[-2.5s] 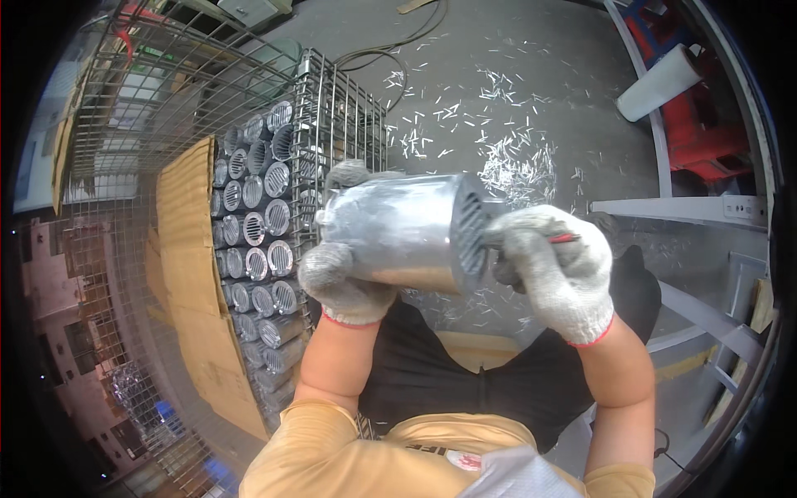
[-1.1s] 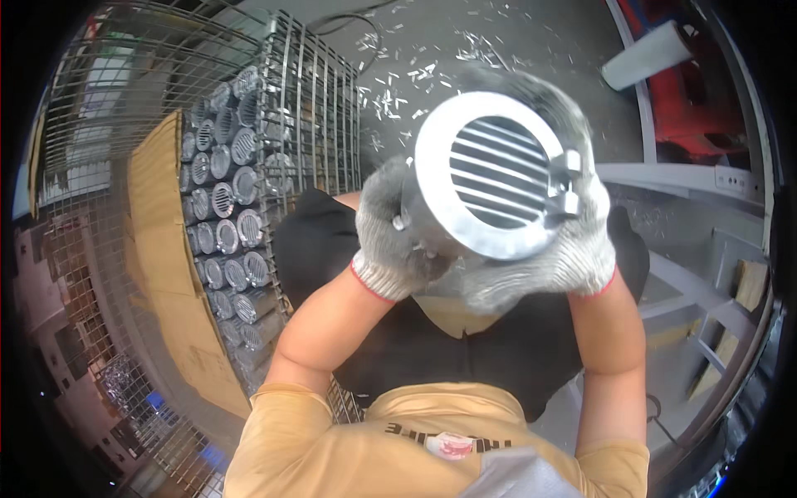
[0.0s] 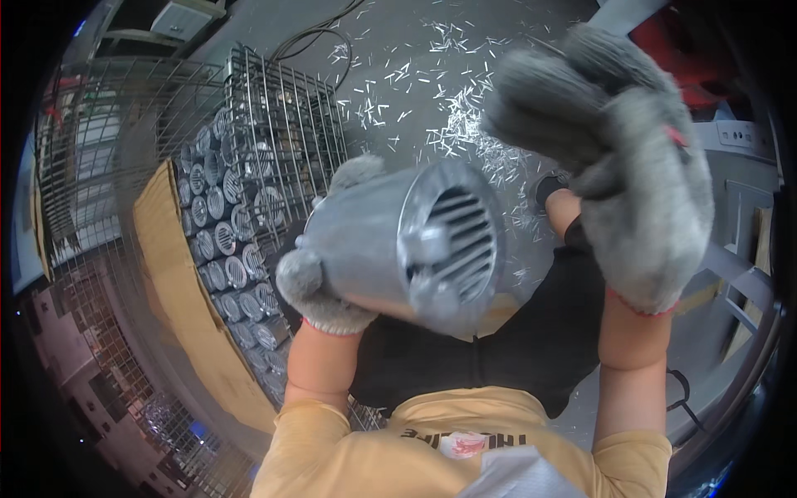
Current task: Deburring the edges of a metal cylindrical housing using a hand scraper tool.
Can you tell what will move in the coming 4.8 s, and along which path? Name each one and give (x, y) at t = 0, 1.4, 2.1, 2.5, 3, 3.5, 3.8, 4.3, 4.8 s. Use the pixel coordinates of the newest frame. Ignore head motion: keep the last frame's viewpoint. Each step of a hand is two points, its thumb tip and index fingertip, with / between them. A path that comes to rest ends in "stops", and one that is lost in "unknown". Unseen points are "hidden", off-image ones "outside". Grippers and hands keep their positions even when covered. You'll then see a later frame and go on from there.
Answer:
slotted metal cylindrical housing: (405, 247) (367, 269) (359, 269) (369, 263) (366, 268) (372, 263) (363, 259) stops
thin red-handled scraper: (670, 133) (485, 247) (490, 254) (537, 205) (523, 283) (545, 276) (543, 187) (498, 251) (571, 158)
left hand: (300, 265)/(379, 164) (274, 281)/(319, 167) (255, 286)/(303, 170) (253, 284)/(323, 162) (262, 277)/(324, 168) (272, 275)/(335, 164) (250, 263)/(324, 160) (258, 275)/(323, 161) (252, 271)/(325, 157)
right hand: (599, 159)/(602, 72) (526, 284)/(502, 215) (533, 286)/(504, 279) (606, 136)/(543, 185) (571, 261)/(524, 215) (532, 280)/(510, 271) (647, 124)/(571, 149) (518, 314)/(499, 288) (660, 94)/(591, 117)

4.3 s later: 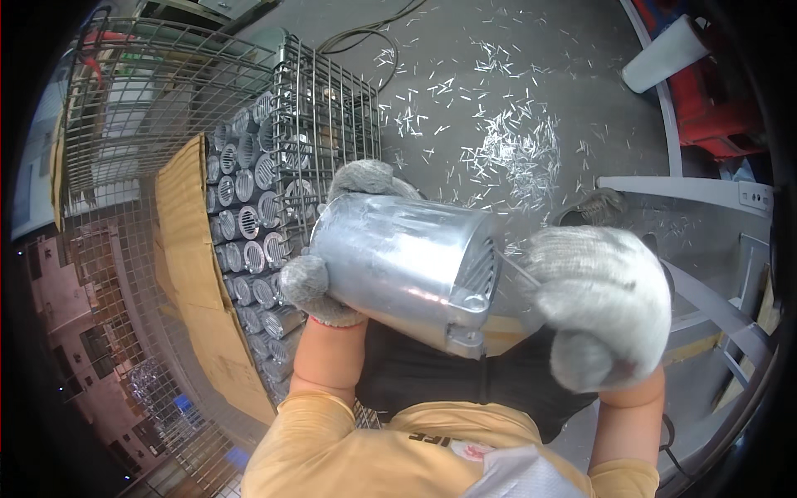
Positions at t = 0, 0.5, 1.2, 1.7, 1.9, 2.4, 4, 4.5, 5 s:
slotted metal cylindrical housing: (407, 270) (402, 269) (418, 258) (412, 270) (402, 252) (412, 267) hidden hidden hidden
slotted metal cylindrical housing: hidden hidden hidden hidden hidden hidden hidden (280, 431) (313, 412)
thin red-handled scraper: (536, 281) (606, 204) (604, 268) (583, 277) (606, 308) hidden hidden hidden hidden
left hand: (300, 272)/(376, 169) (294, 266)/(377, 164) (305, 259)/(388, 161) (285, 277)/(378, 167) (240, 283)/(359, 156) (310, 282)/(378, 172) (349, 154)/(421, 128) (296, 370)/(289, 352) (339, 377)/(306, 367)
right hand: (546, 340)/(531, 315) (693, 157)/(629, 169) (715, 250)/(668, 255) (609, 284)/(568, 282) (698, 257)/(626, 251) (596, 323)/(562, 310) unknown

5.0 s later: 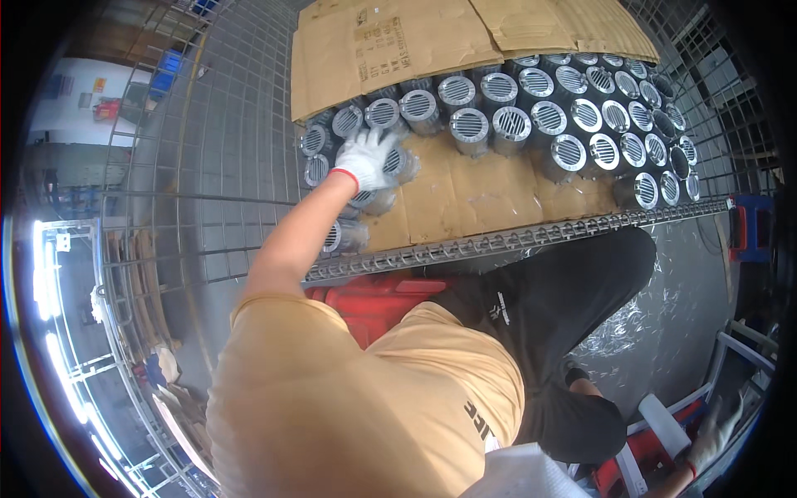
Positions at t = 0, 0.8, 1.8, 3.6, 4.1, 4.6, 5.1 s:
slotted metal cylindrical housing: (397, 164) (673, 394) (713, 413) (709, 418) (709, 414) (711, 410) (708, 419)
thin red-handled scraper: hidden (671, 358) (664, 453) (662, 439) (648, 433) (661, 446) (661, 423)
left hand: (441, 187)/(443, 141) (656, 334)/(682, 316) (707, 348)/(710, 327) (710, 352)/(704, 339) (703, 352)/(708, 334) (712, 338)/(712, 325) (706, 352)/(714, 330)

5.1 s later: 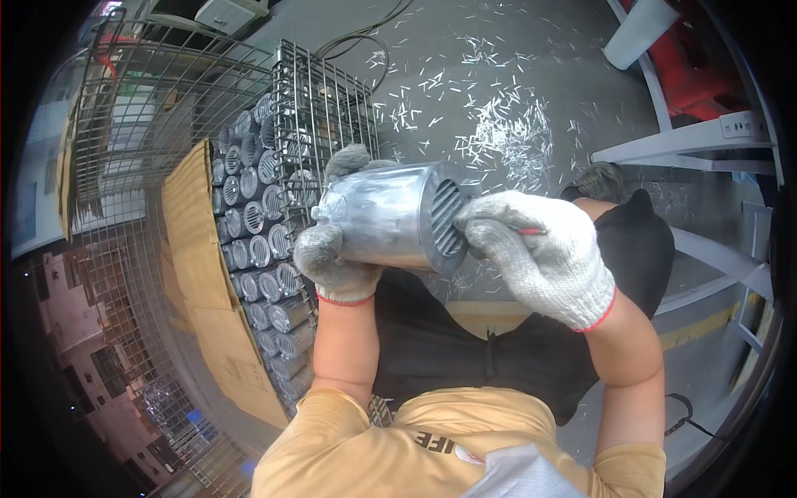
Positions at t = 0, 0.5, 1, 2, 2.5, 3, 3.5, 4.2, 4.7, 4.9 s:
slotted metal cylindrical housing: (394, 218) (397, 223) (405, 225) (430, 195) (506, 152) (566, 159) (556, 148) (515, 162) (372, 208) (391, 225)
thin red-handled scraper: (511, 229) (528, 237) (542, 217) (673, 210) hidden hidden hidden hidden (547, 216) (567, 228)
left hand: (330, 240)/(357, 150) (323, 239)/(359, 152) (319, 235)/(376, 154) (334, 191)/(451, 144) (405, 150)/(432, 134) (327, 165)/(404, 120) (443, 188)/(404, 121) (394, 241)/(411, 131) (282, 231)/(346, 157) (269, 233)/(371, 158)
right hand: (481, 227)/(475, 217) (527, 216)/(506, 217) (552, 199)/(525, 195) (650, 186)/(579, 149) (491, 209)/(586, 87) (576, 176)/(574, 126) (595, 147)/(577, 120) (546, 161)/(536, 123) (586, 212)/(534, 190) (623, 211)/(580, 186)

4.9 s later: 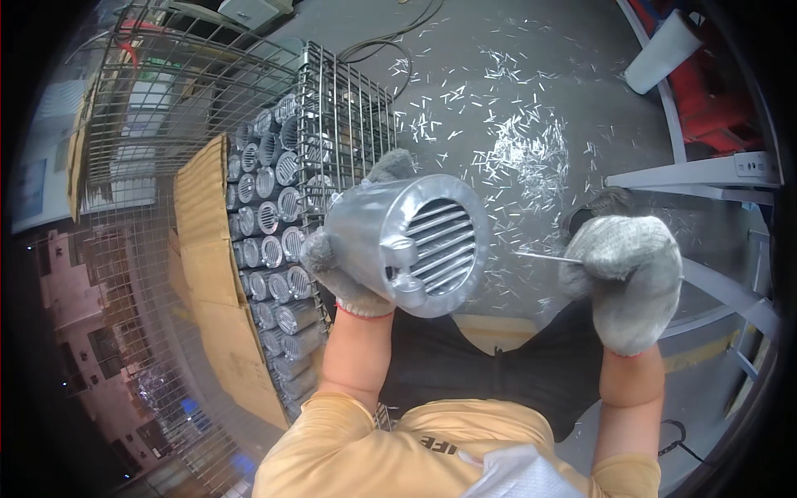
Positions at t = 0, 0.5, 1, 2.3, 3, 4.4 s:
slotted metal cylindrical housing: (408, 244) (419, 257) (428, 258) (417, 254) (423, 250) (406, 249)
thin red-handled scraper: (579, 260) (587, 263) (574, 244) (561, 294) (574, 275) (560, 275)
left hand: (288, 245)/(392, 176) (322, 260)/(404, 172) (333, 269)/(401, 179) (322, 262)/(395, 180) (309, 256)/(396, 177) (302, 265)/(372, 180)
right hand: (632, 248)/(594, 221) (608, 287)/(573, 244) (587, 256)/(548, 231) (547, 307)/(530, 283) (562, 267)/(543, 258) (600, 271)/(554, 260)

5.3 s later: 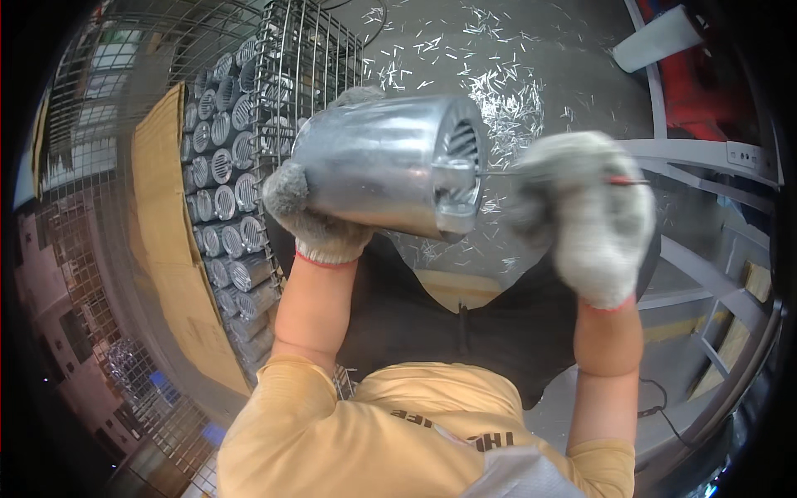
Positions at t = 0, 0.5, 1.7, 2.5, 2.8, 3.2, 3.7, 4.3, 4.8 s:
slotted metal cylindrical housing: (392, 166) (427, 156) (518, 158) (556, 178) (434, 212) (421, 167) (422, 176) (417, 165) (418, 158)
thin red-handled scraper: (567, 177) hidden hidden hidden (551, 182) (627, 179) (575, 221) (557, 202) (523, 181)
left hand: (255, 183)/(365, 98) (342, 144)/(425, 102) (372, 119)/(473, 109) (337, 125)/(457, 105) (318, 146)/(404, 102) (308, 133)/(373, 96) (311, 130)/(377, 95) (314, 132)/(365, 96) (321, 133)/(364, 95)
right hand: (564, 151)/(534, 159) (471, 157)/(541, 65) (619, 185)/(593, 135) (589, 279)/(615, 134) (473, 271)/(530, 111) (629, 177)/(621, 129) (586, 237)/(560, 186) (530, 200)/(537, 172) (516, 179)/(524, 156)

